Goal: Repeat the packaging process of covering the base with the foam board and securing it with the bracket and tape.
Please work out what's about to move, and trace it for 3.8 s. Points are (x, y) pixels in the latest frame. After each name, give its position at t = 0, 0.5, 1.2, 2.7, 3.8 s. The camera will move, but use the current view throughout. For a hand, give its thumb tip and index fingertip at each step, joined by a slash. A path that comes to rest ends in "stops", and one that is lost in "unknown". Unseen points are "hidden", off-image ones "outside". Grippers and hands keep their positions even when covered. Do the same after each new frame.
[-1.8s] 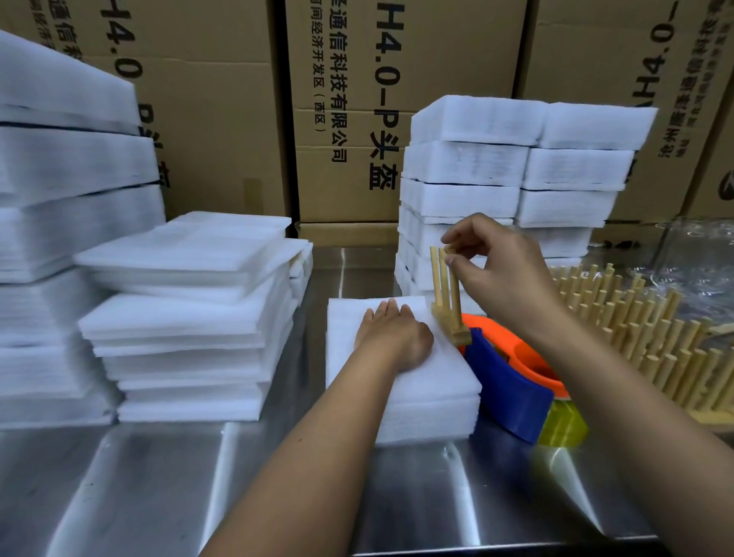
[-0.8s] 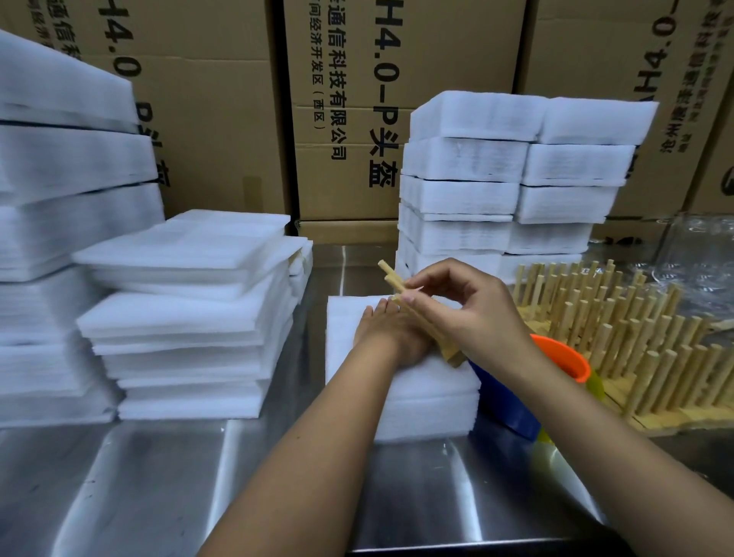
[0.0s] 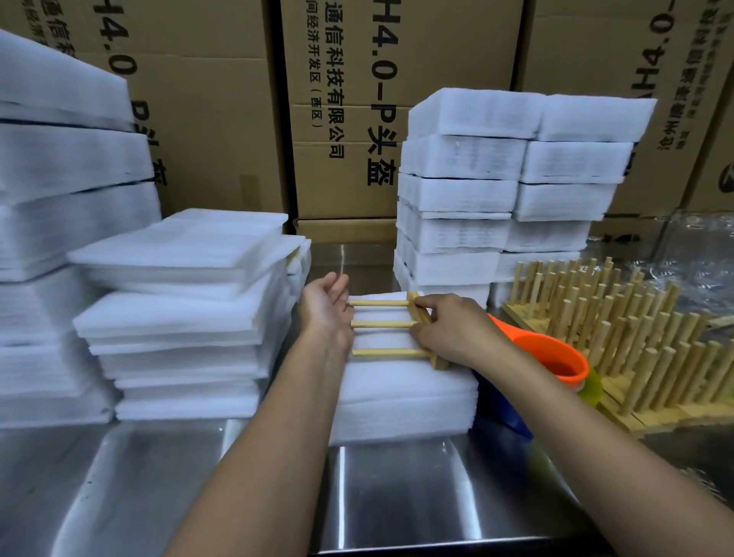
blue and orange tape dispenser: (542, 373) (542, 373) (502, 310) (397, 265) (437, 213)
left hand: (333, 287)/(339, 277) (360, 243)/(377, 238) (330, 280)/(350, 272) (339, 265)/(346, 279) (331, 244)/(340, 247)
right hand: (416, 320)/(408, 295) (434, 293)/(457, 281) (528, 343)/(524, 337) (461, 307)/(455, 227) (487, 264)/(484, 189)

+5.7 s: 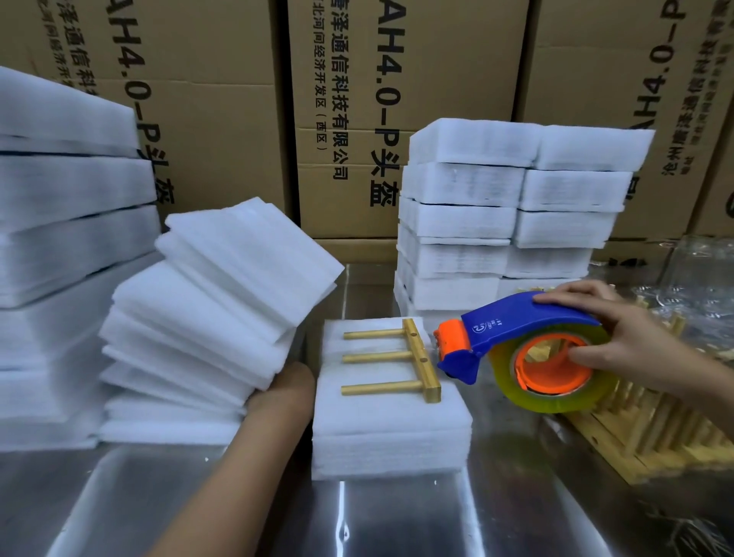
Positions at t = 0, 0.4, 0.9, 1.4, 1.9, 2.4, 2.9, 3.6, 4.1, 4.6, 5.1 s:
wooden three-peg rack: (397, 358) (397, 358) (397, 358) (397, 358) (405, 363) (396, 378) (396, 352) (403, 356) (398, 355) (393, 354) (390, 354)
white foam block with cover: (389, 402) (389, 402) (389, 402) (390, 397) (383, 395) (367, 423) (353, 420) (360, 422) (356, 420) stops
blue and orange tape dispenser: (528, 348) (524, 350) (522, 353) (521, 358) (525, 359) (527, 392) (513, 408) (606, 450) (532, 429) stops
left hand: (295, 367)/(295, 371) (297, 391)/(287, 376) (305, 400)/(299, 377) (318, 331)/(329, 376) (362, 366)/(364, 378) (376, 348)/(340, 303) (438, 450)/(426, 335) (430, 448)/(423, 337) (436, 449)/(423, 336) stops
right hand: (560, 353)/(538, 299) (554, 357)/(533, 302) (552, 358)/(524, 303) (552, 362)/(521, 307) (557, 359)/(520, 303) (558, 402)/(529, 333) (555, 434)/(536, 357) (681, 517)/(637, 398) (578, 454)/(515, 389) (547, 441)/(488, 378) (537, 433)/(478, 369)

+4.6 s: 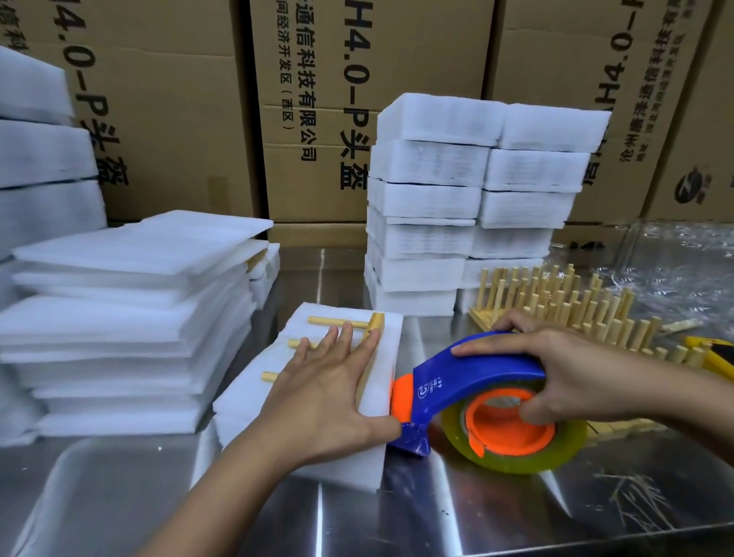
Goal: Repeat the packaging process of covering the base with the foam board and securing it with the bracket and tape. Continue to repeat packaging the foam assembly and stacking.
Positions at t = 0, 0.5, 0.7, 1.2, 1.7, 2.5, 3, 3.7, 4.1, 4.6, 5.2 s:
wooden three-peg rack: (351, 330) (350, 330) (350, 329) (350, 329) (351, 330) (351, 351) (336, 322) (323, 263) stops
white foam block with cover: (315, 399) (314, 398) (314, 399) (313, 398) (315, 399) (323, 409) (328, 356) (319, 286) stops
blue and orange tape dispenser: (487, 400) (489, 401) (489, 405) (494, 403) (509, 373) (488, 370) (467, 361) stops
left hand: (396, 420)/(382, 314) (396, 422)/(384, 312) (395, 421)/(384, 313) (395, 420)/(384, 312) (391, 418)/(383, 313) (377, 368)/(329, 272) (308, 408)/(283, 329) (297, 324)/(284, 317) (305, 326)/(305, 323) (300, 333)/(302, 323) (301, 331)/(303, 323)
right hand: (502, 409)/(447, 351) (494, 403)/(438, 344) (489, 406)/(436, 347) (513, 417)/(452, 359) (521, 409)/(485, 342) (413, 403)/(411, 347) (355, 400)/(361, 331) (313, 330)/(331, 318) (312, 334)/(315, 324) (425, 145)/(429, 78) (433, 140)/(425, 95)

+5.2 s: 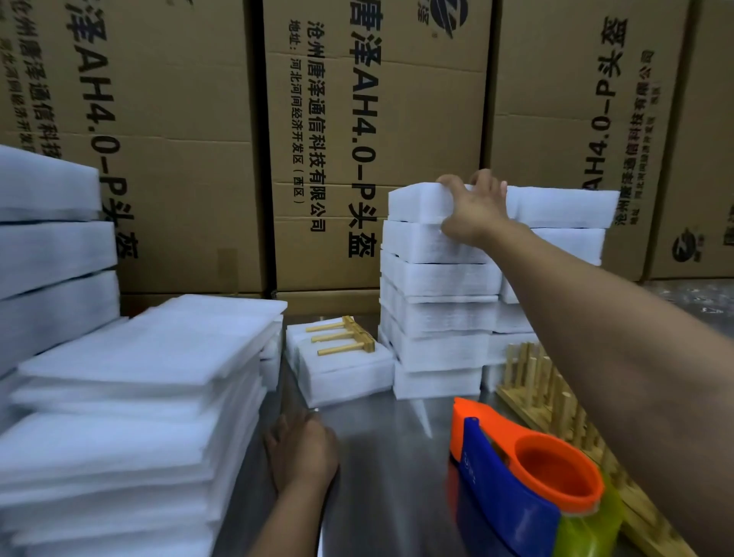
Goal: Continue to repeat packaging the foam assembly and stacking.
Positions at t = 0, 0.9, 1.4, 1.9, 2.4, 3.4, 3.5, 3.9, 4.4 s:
white foam block holding six cups: (447, 203) (442, 192) (400, 352) (369, 501) (370, 506) outside stops
thin white foam sheet: hidden (165, 341) (165, 341) (165, 341) (165, 341) (369, 367) (408, 417) (406, 473) (405, 480)
left hand: (320, 424)/(320, 412) (323, 418)/(323, 439) (296, 408)/(324, 409) (306, 401)/(319, 408) (301, 408)/(307, 402) unknown
right hand: (452, 221)/(442, 180) (437, 202)/(427, 166) (428, 444)/(376, 359) outside/(315, 532) outside/(297, 544) (449, 427)/(435, 392) (490, 471)/(480, 442) (503, 538)/(483, 512) outside/(484, 518)

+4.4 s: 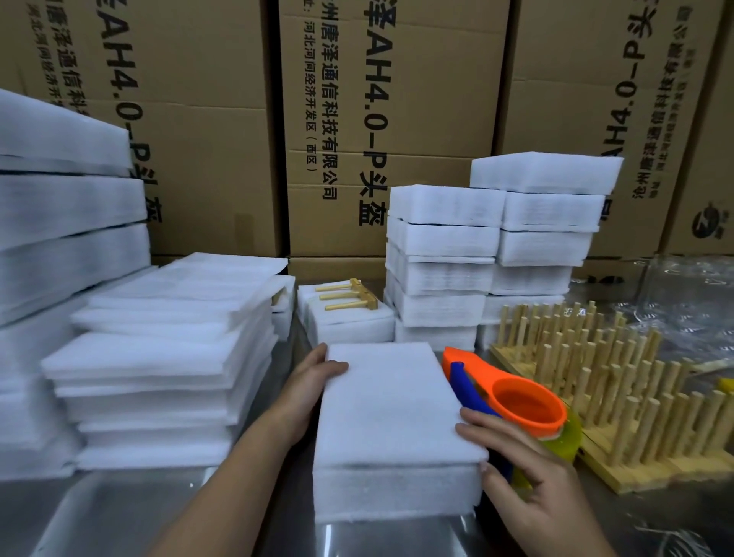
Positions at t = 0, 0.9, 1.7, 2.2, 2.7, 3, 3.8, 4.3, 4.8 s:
thin white foam sheet: (392, 404) (401, 425) stops
wooden three-peg rack: hidden hidden hidden (544, 357) (524, 327) (443, 357) (400, 394) (397, 395) (405, 392)
left hand: (346, 366)/(332, 342) (450, 362)/(428, 326) (447, 370)/(417, 341) (447, 370)/(417, 340) (425, 361)/(416, 338) (429, 369)/(418, 340) (342, 302)/(372, 310) (359, 312)/(373, 310) (322, 307)/(344, 294)
right hand: (479, 468)/(453, 429) (480, 474)/(451, 437) (539, 346)/(541, 344) (526, 325)/(521, 317) (505, 253)/(502, 244) (451, 259)/(450, 260) (405, 369)/(388, 343) (404, 448)/(404, 363) (436, 426)/(420, 378)

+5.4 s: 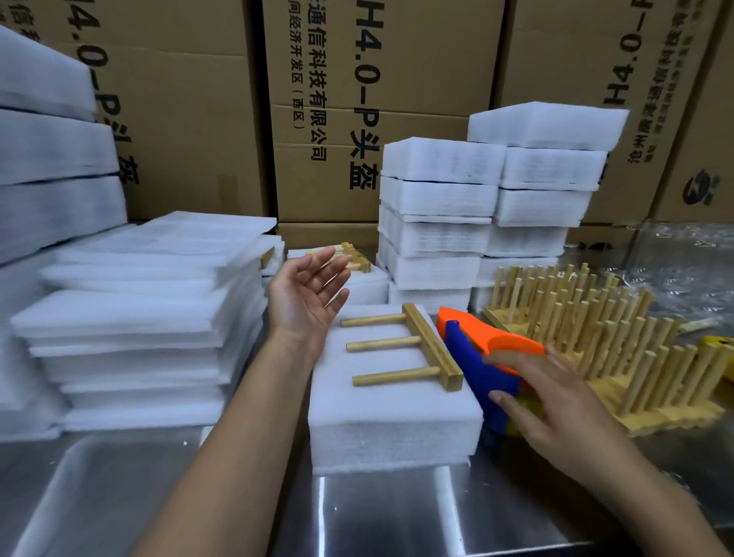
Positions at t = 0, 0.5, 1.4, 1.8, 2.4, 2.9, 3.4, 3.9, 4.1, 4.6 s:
blue and orange tape dispenser: (491, 362) (512, 238) (427, 268) (425, 270) (430, 273) (427, 274) (461, 243) (550, 283) (524, 308) (515, 332)
left hand: (314, 258)/(338, 250) (325, 255)/(352, 250) (350, 258)/(367, 267) (352, 253)/(365, 275) (349, 262)/(355, 270) (348, 255)/(358, 272) (335, 221)/(336, 245) (266, 285)/(278, 283) (272, 317)/(282, 314) (299, 375)/(290, 390)
right hand: (493, 405)/(482, 370) (582, 224)/(580, 220) (490, 284)/(486, 230) (469, 298)/(487, 232) (468, 297)/(487, 236) (468, 298)/(485, 236) (503, 280)/(513, 191) (593, 296)/(568, 212) (557, 326)/(533, 251) (546, 347)/(525, 277)

